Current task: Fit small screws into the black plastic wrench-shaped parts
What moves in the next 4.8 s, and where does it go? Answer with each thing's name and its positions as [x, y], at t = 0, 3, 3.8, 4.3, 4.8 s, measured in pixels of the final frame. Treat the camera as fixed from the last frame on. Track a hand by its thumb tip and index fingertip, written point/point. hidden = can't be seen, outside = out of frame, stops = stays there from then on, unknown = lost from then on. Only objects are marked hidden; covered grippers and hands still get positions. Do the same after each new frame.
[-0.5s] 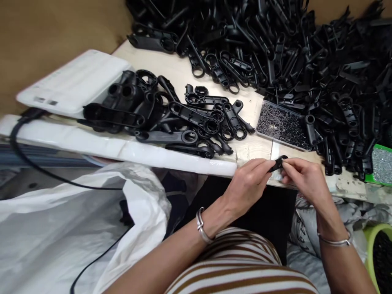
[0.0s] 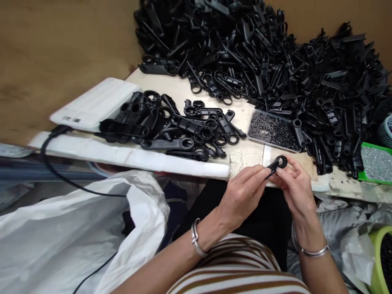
black plastic wrench-shaped part: hidden hidden [269, 157] [271, 160] [274, 166]
black plastic wrench-shaped part: hidden hidden [241, 151] [233, 147] [233, 147]
black plastic wrench-shaped part: hidden [245, 139] [236, 136] stops
left hand: [264, 178]/[272, 174] [262, 158]/[262, 156] [236, 151]/[236, 157] [262, 157]/[266, 160] [266, 167]/[267, 170]
right hand: [275, 167]/[281, 157] [314, 157]/[311, 147] [282, 170]/[276, 166] [294, 150]/[288, 147] [286, 143]/[284, 146]

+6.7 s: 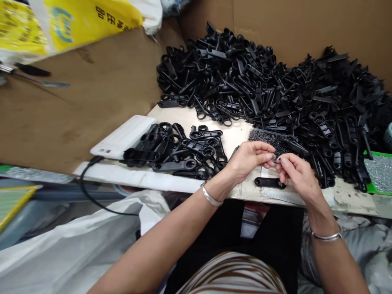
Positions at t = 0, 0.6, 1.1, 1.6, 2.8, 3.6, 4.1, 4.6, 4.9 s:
small metal screw: [276, 161] [283, 161] [272, 147] [271, 148] [281, 168] [280, 170] [294, 177] [282, 185] [280, 185]
left hand: [274, 156]/[274, 152] [268, 152]/[270, 142] [267, 154]/[275, 145] [271, 150]/[268, 142] [284, 170]/[277, 159] [283, 173]/[277, 166] [269, 189]/[278, 180] [264, 190]/[272, 189] [265, 190]/[272, 188]
right hand: [280, 158]/[277, 166] [285, 159]/[285, 158] [273, 150]/[274, 149] [272, 148]/[273, 147] [283, 172]/[284, 168] [281, 174]/[278, 173] [295, 179]/[292, 183] [287, 188]/[283, 192] [284, 187]/[281, 190]

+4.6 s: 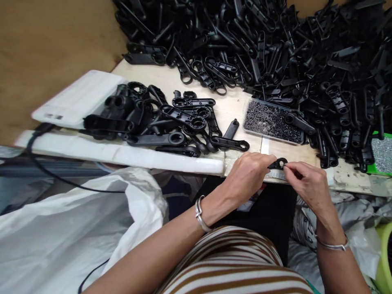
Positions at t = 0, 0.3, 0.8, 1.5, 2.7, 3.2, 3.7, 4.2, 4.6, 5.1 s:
small metal screw: [284, 165] [282, 164] hidden hidden hidden hidden [298, 170] [285, 168] [284, 168] hidden
right hand: [289, 168]/[284, 172] [286, 167]/[282, 169] [288, 171]/[287, 178] [294, 175]/[300, 183] [288, 169]/[289, 177] [287, 171]/[295, 178] [299, 171]/[297, 173] [292, 171]/[288, 175] [289, 171]/[286, 174] [285, 172]/[285, 181]

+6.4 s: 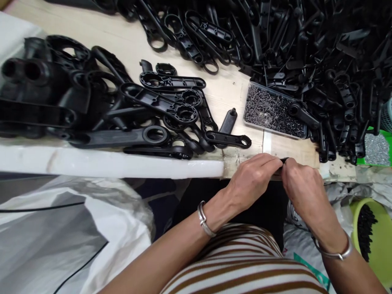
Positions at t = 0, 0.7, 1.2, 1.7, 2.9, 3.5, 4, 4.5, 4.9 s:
black plastic wrench-shaped part: [283, 161] [290, 167] [286, 166] hidden hidden hidden hidden hidden hidden
black plastic wrench-shaped part: [228, 140] [228, 140] [228, 140] [236, 141] [271, 156] [271, 158] [268, 155] [268, 154] [264, 153]
left hand: [275, 166]/[281, 168] [284, 177]/[291, 176] [281, 173]/[290, 173] [237, 145]/[245, 146] [275, 165]/[272, 167] [270, 167]/[271, 171] [268, 166]/[267, 170] [266, 164]/[266, 169] [259, 160]/[259, 168]
right hand: [290, 169]/[285, 174] [290, 170]/[293, 158] [294, 165]/[290, 158] [381, 97]/[387, 73] [290, 159]/[282, 147] [288, 159]/[283, 149] [281, 156]/[278, 147] [280, 155]/[277, 148] [278, 156]/[272, 149]

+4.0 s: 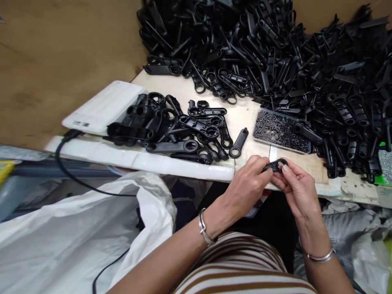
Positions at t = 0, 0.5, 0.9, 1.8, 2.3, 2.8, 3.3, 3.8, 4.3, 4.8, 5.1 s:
black plastic wrench-shaped part: [273, 166] [273, 165] [270, 164] [262, 164] stops
small metal screw: hidden hidden hidden hidden hidden [295, 145] [295, 163] [289, 171] [285, 172] stops
left hand: [270, 174]/[271, 179] [269, 172]/[271, 178] [264, 169]/[264, 177] [273, 132]/[271, 141] [270, 129]/[272, 137] [281, 140]/[285, 135] [291, 165]/[284, 154] [291, 175]/[283, 161] [289, 178]/[280, 162] stops
right hand: [282, 166]/[281, 159] [281, 165]/[280, 159] [280, 166]/[277, 161] [294, 139]/[291, 144] [293, 140]/[291, 144] [297, 145]/[295, 141] [297, 165]/[297, 160] [292, 172]/[292, 166] [287, 175]/[287, 171] stops

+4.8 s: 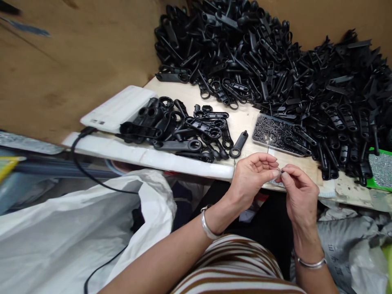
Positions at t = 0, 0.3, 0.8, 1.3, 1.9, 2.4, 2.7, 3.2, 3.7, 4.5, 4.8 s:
black plastic wrench-shaped part: [260, 165] [260, 165] [260, 165] [264, 167] [271, 169] [271, 169] [272, 168] [271, 169] [268, 170] [274, 171] [275, 171]
left hand: [283, 174]/[275, 162] [284, 174]/[275, 163] [278, 175]/[280, 169] [269, 173]/[277, 168] [261, 173]/[264, 177] [260, 173]/[262, 180] [258, 174]/[262, 181] [259, 177]/[263, 182] [259, 179]/[262, 183] [264, 181]/[273, 183] [263, 181]/[273, 182]
right hand: [282, 174]/[282, 172] [281, 174]/[282, 172] [281, 176]/[278, 173] [282, 175]/[281, 175] [282, 174]/[279, 177] [275, 172]/[274, 179] [274, 173]/[272, 179] [275, 169]/[275, 179] [279, 172]/[272, 176] [276, 172]/[280, 163] [275, 172]/[277, 165]

